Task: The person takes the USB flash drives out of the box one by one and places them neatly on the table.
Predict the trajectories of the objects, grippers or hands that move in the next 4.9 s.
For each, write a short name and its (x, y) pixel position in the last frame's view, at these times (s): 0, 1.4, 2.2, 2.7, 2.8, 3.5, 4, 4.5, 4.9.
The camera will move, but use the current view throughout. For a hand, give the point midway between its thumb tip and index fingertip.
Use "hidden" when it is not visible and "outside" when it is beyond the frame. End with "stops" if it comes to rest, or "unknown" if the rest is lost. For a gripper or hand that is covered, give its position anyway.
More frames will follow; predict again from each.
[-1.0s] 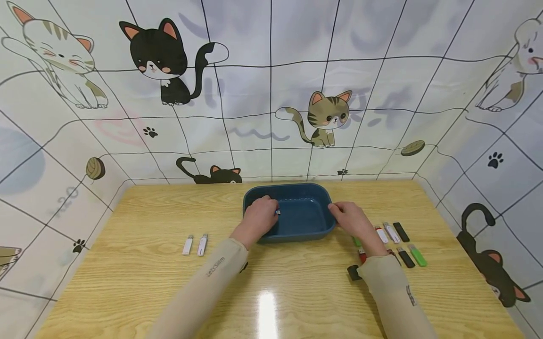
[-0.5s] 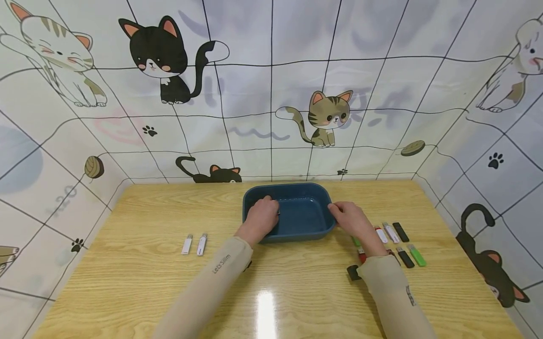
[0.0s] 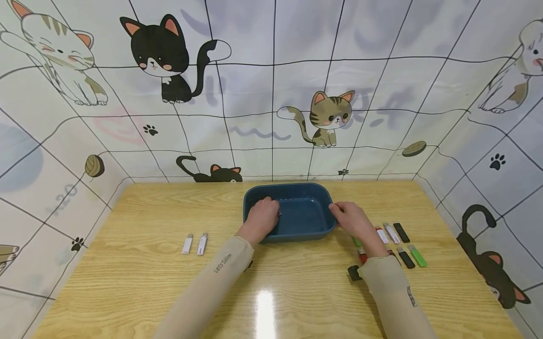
blue USB flash drive: hidden (270, 208) (245, 211) (224, 216) (220, 217) (191, 227) (178, 235) (175, 239) (174, 241)
left hand: (280, 213) (274, 209) (253, 210) (232, 216) (227, 217) (197, 227) (183, 238) (179, 244) (179, 243)

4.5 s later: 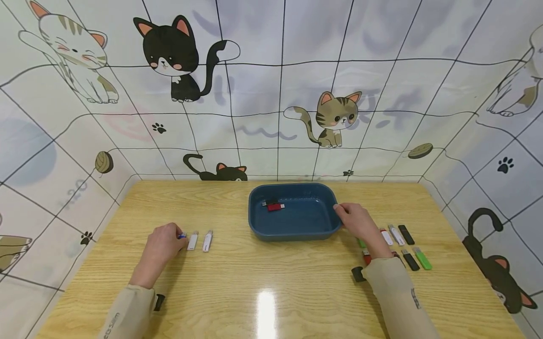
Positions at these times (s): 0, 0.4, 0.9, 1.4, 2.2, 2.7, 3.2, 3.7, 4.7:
left hand: (185, 240) (185, 240) (216, 214) (269, 202) (285, 208) (286, 209) (284, 209) stops

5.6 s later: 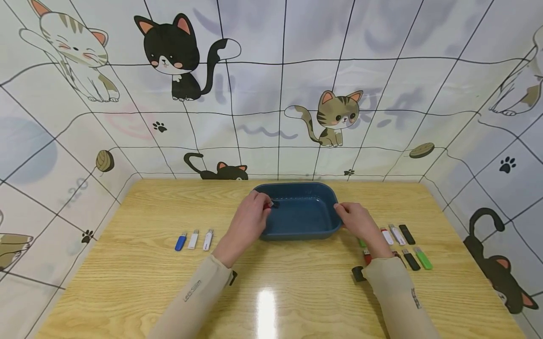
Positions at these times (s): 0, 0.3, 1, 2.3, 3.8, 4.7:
red USB flash drive: (267, 205) (254, 206) (215, 212) (169, 226) hidden (166, 243)
left hand: (273, 207) (259, 208) (222, 213) (176, 227) (198, 217) (280, 206)

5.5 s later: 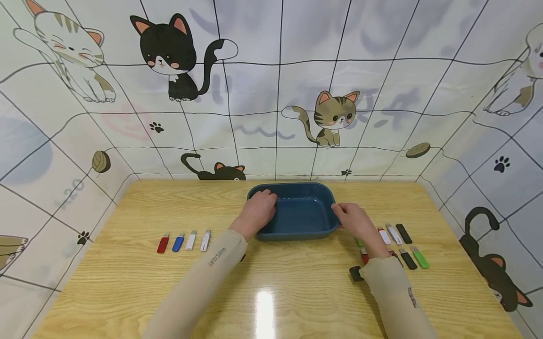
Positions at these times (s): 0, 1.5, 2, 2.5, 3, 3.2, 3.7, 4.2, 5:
black USB flash drive: hidden hidden hidden (270, 199) (252, 198) (239, 199) (195, 204) (172, 218) (145, 233)
left hand: (278, 204) (277, 206) (278, 206) (275, 200) (258, 199) (244, 199) (201, 205) (177, 216) (150, 237)

